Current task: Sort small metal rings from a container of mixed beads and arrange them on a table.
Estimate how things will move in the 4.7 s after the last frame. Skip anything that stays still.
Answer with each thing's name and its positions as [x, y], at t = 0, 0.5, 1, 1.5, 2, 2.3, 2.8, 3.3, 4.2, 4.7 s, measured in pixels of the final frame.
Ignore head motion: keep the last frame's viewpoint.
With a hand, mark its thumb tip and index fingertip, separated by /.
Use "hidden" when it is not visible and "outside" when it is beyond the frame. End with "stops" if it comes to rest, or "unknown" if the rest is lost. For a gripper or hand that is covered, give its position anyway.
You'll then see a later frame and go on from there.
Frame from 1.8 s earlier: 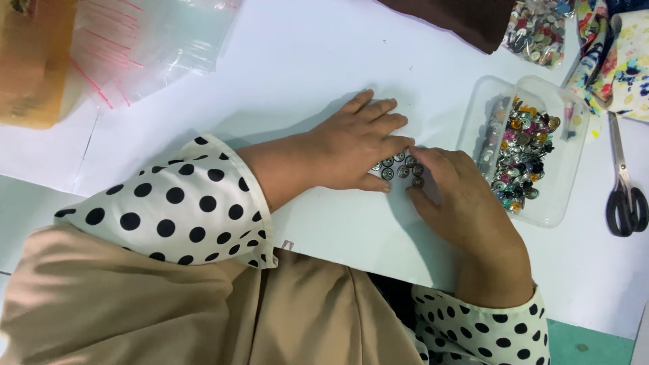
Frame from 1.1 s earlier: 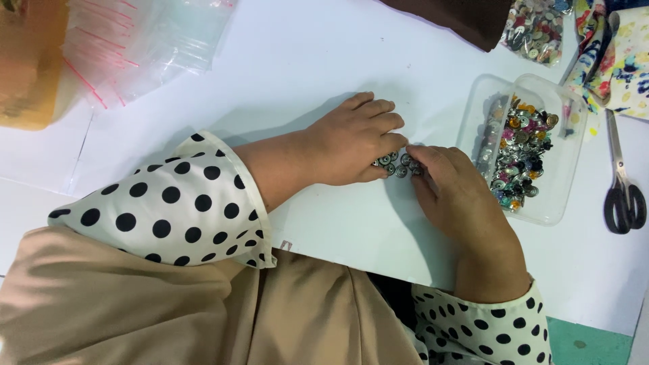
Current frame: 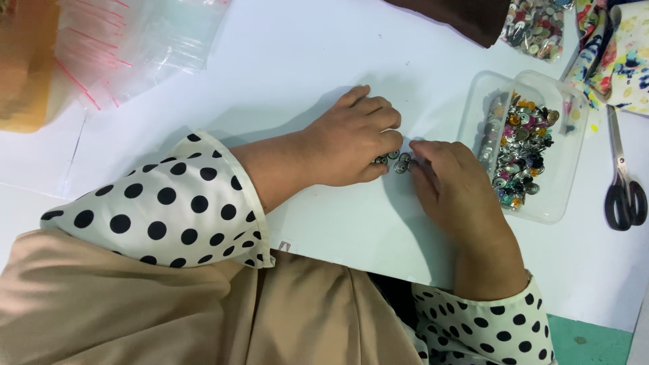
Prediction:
left hand: [381, 167]/[391, 145] [380, 168]/[393, 145] [378, 171]/[394, 149] [377, 169]/[392, 149] [369, 174]/[383, 139] [358, 175]/[379, 131] [370, 171]/[379, 135] [365, 168]/[376, 132] [353, 165]/[373, 130] [354, 165]/[375, 128]
right hand: [415, 166]/[415, 147] [411, 158]/[413, 140] [439, 152]/[426, 133] [432, 155]/[421, 138] [429, 158]/[416, 140] [423, 161]/[408, 147] [419, 162]/[396, 151] [408, 167]/[387, 148] [438, 156]/[425, 132] [433, 159]/[418, 134]

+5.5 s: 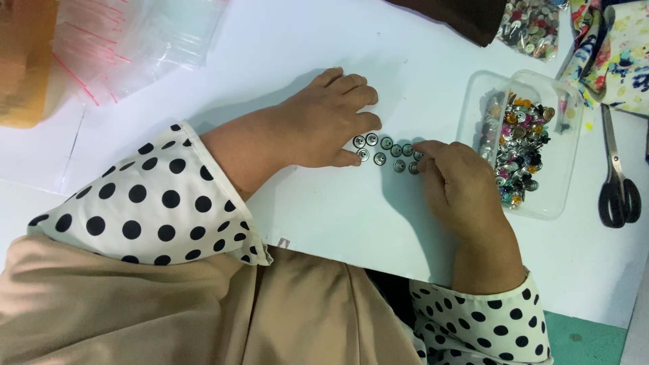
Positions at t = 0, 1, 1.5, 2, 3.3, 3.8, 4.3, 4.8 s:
left hand: [353, 163]/[373, 128] [355, 158]/[373, 127] [358, 159]/[373, 127] [374, 173]/[387, 135] [357, 169]/[375, 131] [348, 168]/[369, 140] [348, 164]/[370, 138] [363, 175]/[386, 147]
right hand: [435, 161]/[417, 147] [432, 154]/[420, 125] [447, 151]/[433, 127] [438, 152]/[428, 130] [434, 151]/[423, 124] [433, 154]/[421, 126] stops

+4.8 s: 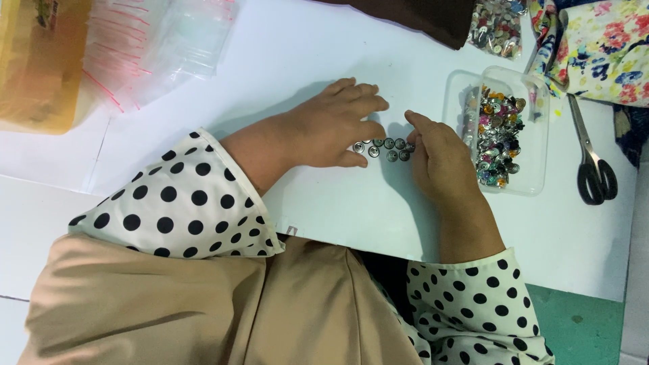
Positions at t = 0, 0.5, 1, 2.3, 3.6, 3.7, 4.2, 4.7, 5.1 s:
left hand: [360, 162]/[379, 135] [374, 182]/[391, 154] [359, 150]/[379, 118] [351, 150]/[369, 126] [359, 157]/[379, 132] [359, 158]/[377, 132] [355, 150]/[372, 125] [341, 195]/[363, 160] [320, 244]/[328, 217]
right hand: [420, 136]/[406, 115] [421, 138]/[409, 116] [428, 152]/[404, 123] [405, 156]/[399, 123] [413, 145]/[395, 131] [420, 147]/[400, 126] [428, 142]/[410, 121] [393, 184]/[382, 173] [354, 231]/[351, 222]

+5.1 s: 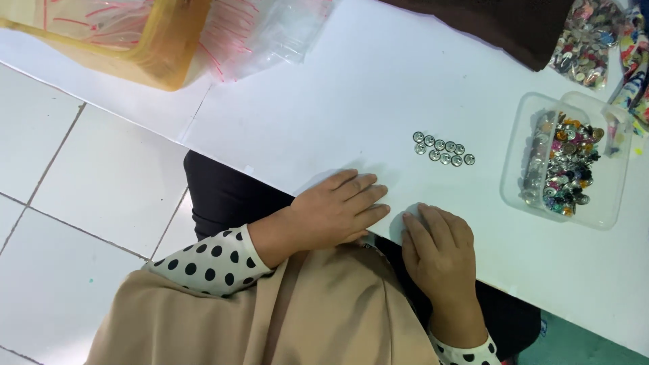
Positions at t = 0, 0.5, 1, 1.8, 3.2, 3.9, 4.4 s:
left hand: [370, 233]/[383, 208] [373, 229]/[383, 207] [376, 212]/[379, 205] [387, 233]/[420, 209] [442, 138]/[450, 125] [437, 142]/[450, 127] [436, 145]/[448, 133]
right hand: [409, 225]/[407, 215] [408, 227]/[408, 215] [406, 225]/[408, 214] [598, 210]/[596, 201] [480, 139]/[479, 135] [489, 147]/[473, 134] [489, 150]/[472, 138]

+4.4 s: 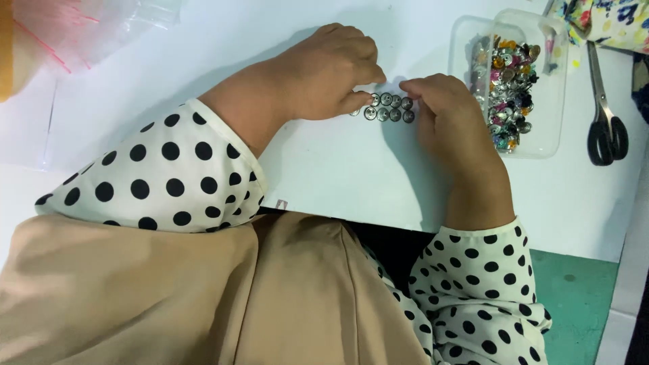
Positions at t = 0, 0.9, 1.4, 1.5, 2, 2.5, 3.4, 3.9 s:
small clear zip bag: hidden hidden hidden hidden outside outside [394, 40] [401, 52]
left hand: [367, 102]/[378, 85] [359, 85]/[379, 84] [343, 150]/[349, 127] [289, 192]/[288, 164] [199, 159]/[185, 125] [204, 161]/[190, 125] [377, 29]/[370, 43] [388, 55]/[377, 60]
right hand: [425, 98]/[404, 87] [415, 94]/[395, 84] [397, 93]/[384, 90] [354, 120]/[346, 121] outside [183, 11]/[176, 4] [429, 64]/[405, 74] [413, 71]/[432, 46]

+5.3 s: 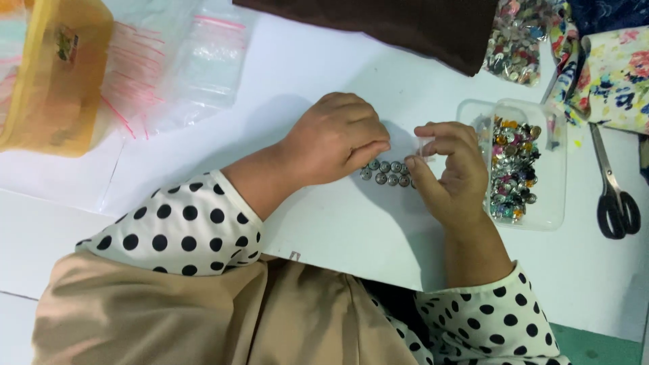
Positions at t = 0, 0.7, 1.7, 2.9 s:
small clear zip bag: [408, 147] [407, 148] [382, 116] [398, 147]
left hand: [387, 140]/[380, 140] [419, 166]/[423, 116] [366, 141]/[381, 109] [397, 155]/[404, 127]
right hand: [410, 154]/[425, 161] [414, 158]/[411, 157] [387, 137]/[389, 124] [417, 150]/[415, 136]

